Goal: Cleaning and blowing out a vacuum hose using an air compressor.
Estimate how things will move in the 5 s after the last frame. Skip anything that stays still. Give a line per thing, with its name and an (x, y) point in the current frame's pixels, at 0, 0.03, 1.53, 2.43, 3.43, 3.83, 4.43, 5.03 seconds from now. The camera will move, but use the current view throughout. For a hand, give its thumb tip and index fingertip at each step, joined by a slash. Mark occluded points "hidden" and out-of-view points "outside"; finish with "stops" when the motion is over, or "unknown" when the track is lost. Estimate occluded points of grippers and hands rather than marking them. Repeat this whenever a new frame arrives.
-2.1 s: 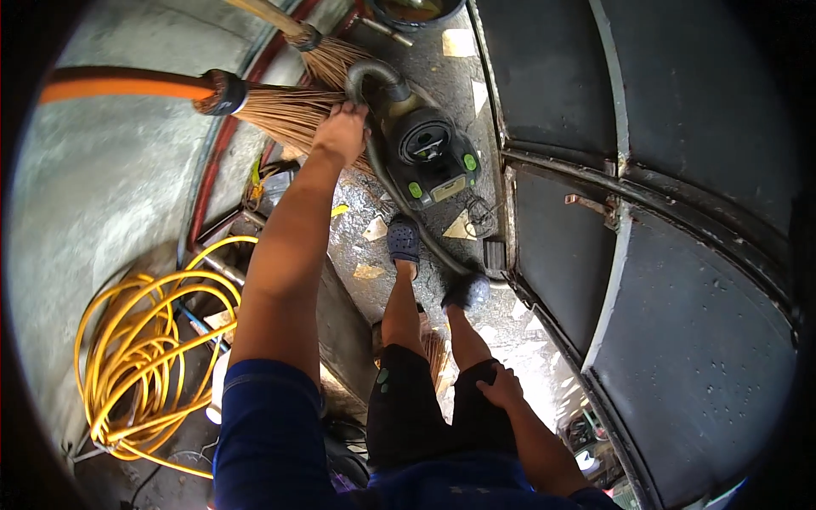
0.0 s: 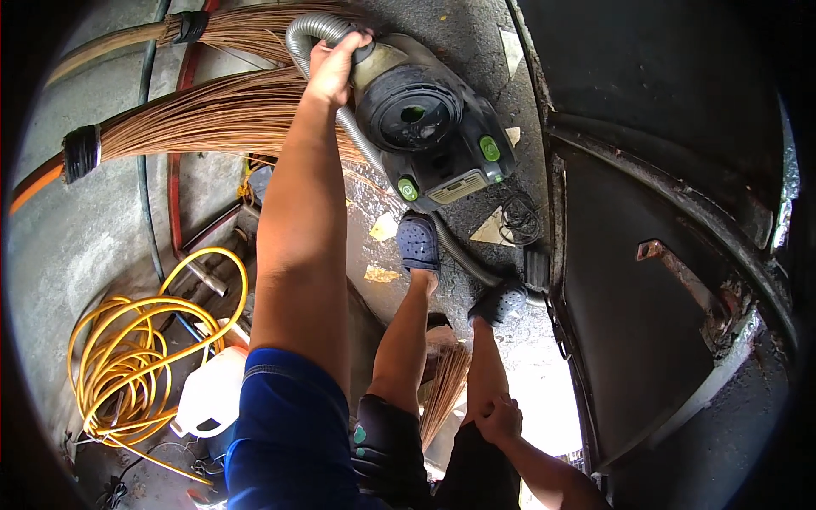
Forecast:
grey ribbed vacuum hose: (367, 150) (368, 150) (372, 153) (376, 151) (322, 86) (399, 193) stops
left hand: (367, 31)/(362, 32) (367, 29)/(361, 31) (348, 10)/(315, 19) (333, 7)/(320, 14) (389, 46)/(352, 40) (387, 138)/(364, 126) (464, 336)/(472, 329) (482, 360)/(479, 353)
right hand: (478, 414)/(489, 406) (478, 414)/(488, 406) (478, 412)/(487, 408) (479, 411)/(487, 406) (481, 408)/(490, 405) (484, 410)/(495, 407) (505, 407)/(516, 400) (506, 406)/(517, 399)

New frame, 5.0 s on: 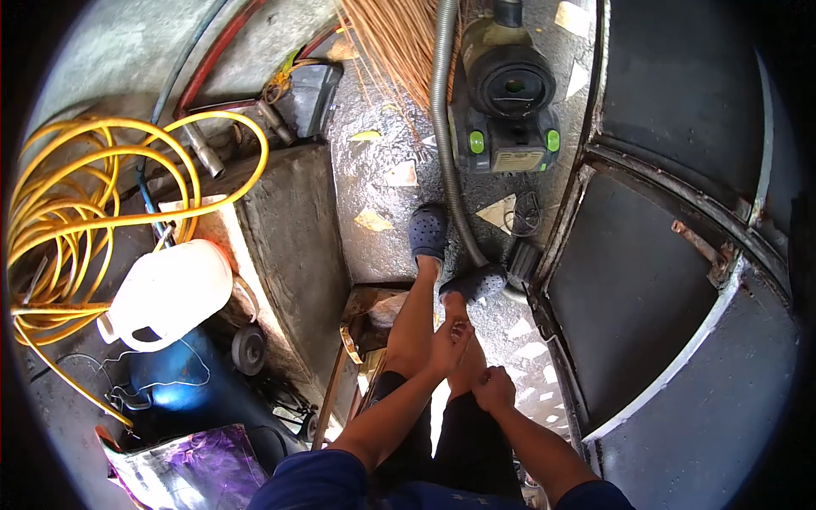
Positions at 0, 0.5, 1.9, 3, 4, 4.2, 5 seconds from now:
grey ribbed vacuum hose: (444, 147) (444, 147) (444, 147) (442, 163) (428, 135) (425, 136) (393, 121)
black and green canister vacuum cleaner: (510, 102) (510, 102) (510, 102) (510, 102) (510, 132) (511, 121) (517, 137)
left hand: (471, 326)/(465, 320) (462, 339)/(459, 330) (418, 315)/(415, 307) (497, 325)/(495, 313) (459, 264)/(452, 255) (520, 143)/(493, 114) (547, 110)/(502, 71)
right hand: (475, 382)/(485, 377) (476, 377)/(486, 374) (509, 166)/(510, 133) (526, 18)/(542, 24) (523, 45)/(525, 38) (515, 44)/(530, 43) (504, 61)/(507, 50)

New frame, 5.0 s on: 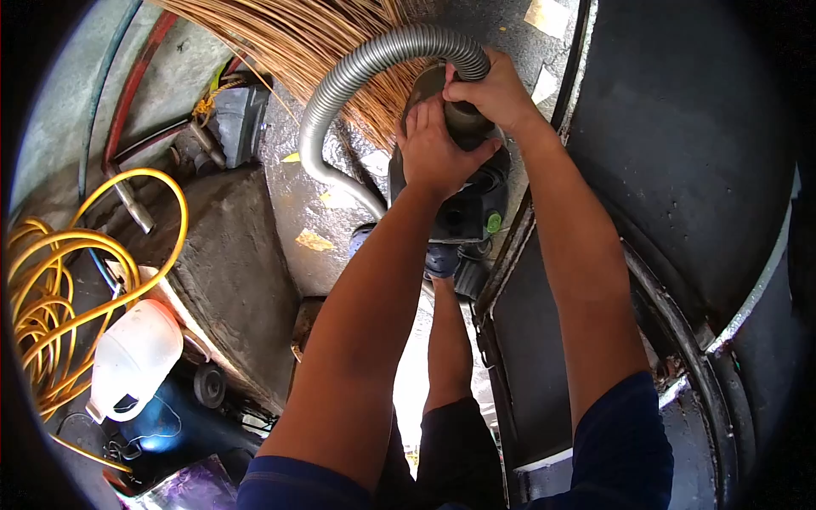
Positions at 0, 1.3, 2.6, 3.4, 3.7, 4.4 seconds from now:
grey ribbed vacuum hose: (312, 159) (308, 180) (301, 178) (328, 119) (366, 115) (362, 126)
black and green canister vacuum cleaner: (459, 166) (464, 170) (466, 179) (462, 183) (472, 173) (449, 182)
left hand: (493, 144)/(440, 94) (482, 150)/(436, 97) (484, 149)/(438, 98) (479, 148)/(428, 94) (479, 147)/(431, 95) (346, 228)/(317, 202)
right hand: (440, 87)/(447, 70) (432, 103)/(431, 80) (431, 93)/(436, 72) (430, 47)/(451, 30) (451, 9)/(452, 20) (359, 297)/(361, 249)

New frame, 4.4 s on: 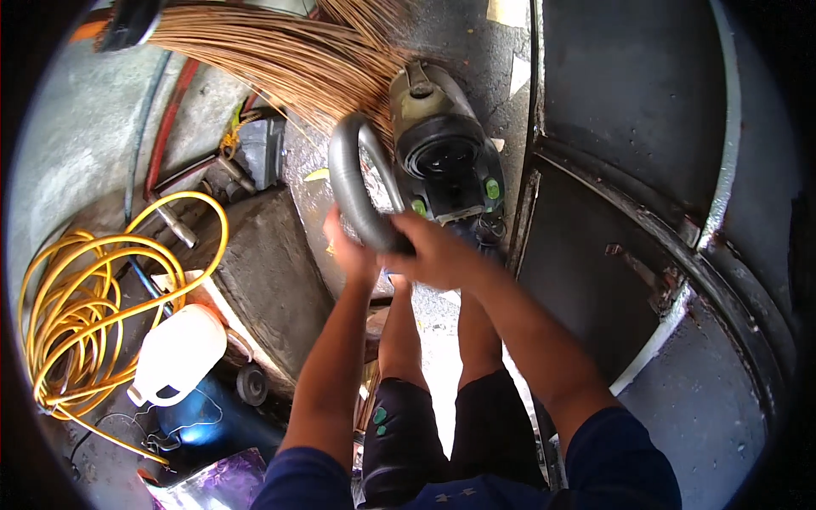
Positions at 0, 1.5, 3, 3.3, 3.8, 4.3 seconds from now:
grey ribbed vacuum hose: (363, 134) outside outside outside hidden hidden
left hand: (363, 221)/(336, 203) outside outside unknown
right hand: (373, 264)/(372, 227) (408, 503)/(411, 483) (520, 484)/(529, 471) (548, 471)/(556, 459) (619, 430)/(624, 419) (649, 365)/(646, 362)

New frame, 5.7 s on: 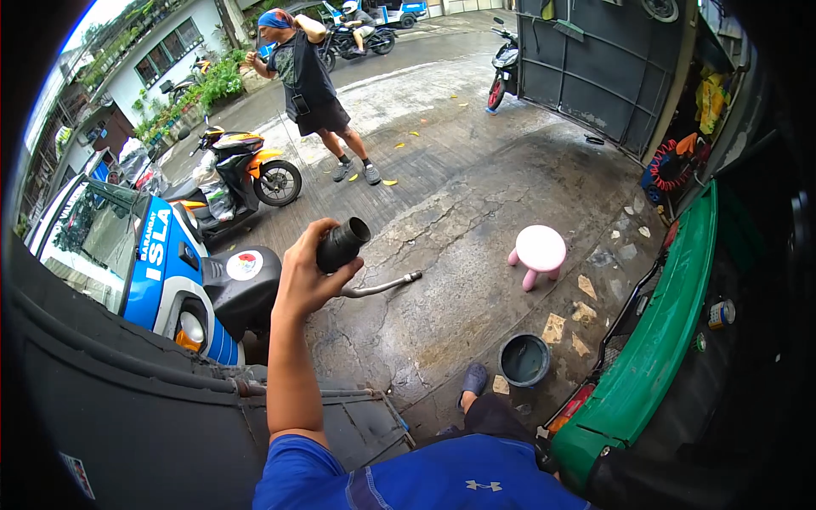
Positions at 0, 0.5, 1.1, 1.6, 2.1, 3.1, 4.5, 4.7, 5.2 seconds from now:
grey ribbed vacuum hose: (351, 292) (427, 237) (486, 135) (540, 86) (603, 102) (639, 127) (633, 156) (619, 160) (610, 150)
spray nozzle with red coiled hose: (663, 166) (663, 166) (663, 166) (663, 166) (663, 166) (663, 166) (663, 166) (663, 166) (610, 175)
left hand: (357, 262)/(336, 227) (378, 190)/(359, 182) (452, 78)/(445, 81) (540, 73)/(533, 62) (586, 75)/(582, 72) (627, 111)/(626, 113) (617, 145)/(615, 146) (609, 152)/(608, 154) (597, 141)/(593, 140)
right hand: (534, 457)/(541, 447) (539, 352)/(533, 356) (542, 223)/(543, 228) (600, 174)/(602, 178) (645, 143)/(646, 146) (686, 151)/(686, 153) (639, 183)/(640, 186) (626, 193)/(621, 192) (612, 184)/(613, 188)

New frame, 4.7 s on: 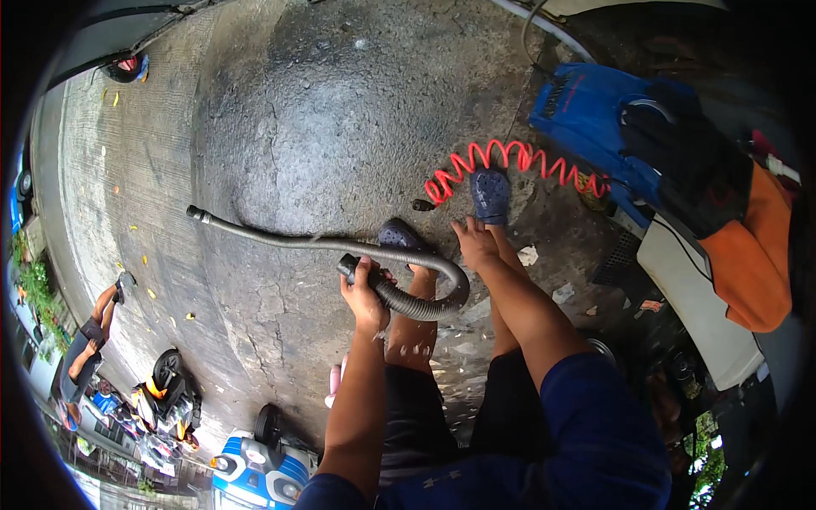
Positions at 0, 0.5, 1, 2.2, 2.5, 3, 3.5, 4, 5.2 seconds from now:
grey ribbed vacuum hose: (414, 258) (382, 253) (292, 239) (347, 220) (345, 219) (349, 236) (359, 238) (329, 225) (315, 228)
spray nozzle with red coiled hose: (431, 199) (421, 177) (432, 140) (357, 100) (358, 88) (331, 96) (331, 108) (318, 104) (314, 149)
left hand: (366, 258)/(368, 260) (308, 263)/(296, 271) (267, 221)/(221, 253) (381, 91)/(359, 77) (382, 81)/(345, 70) (311, 94)/(323, 100) (332, 81)/(334, 91) (293, 94)/(296, 99) (276, 187)/(277, 196)
right hand: (467, 247)/(458, 225) (430, 190)/(439, 179) (444, 146)/(459, 159) (368, 101)/(401, 102) (369, 92)/(402, 93) (354, 82)/(383, 88) (353, 90)/(372, 92) (339, 98)/(367, 99) (331, 152)/(357, 145)

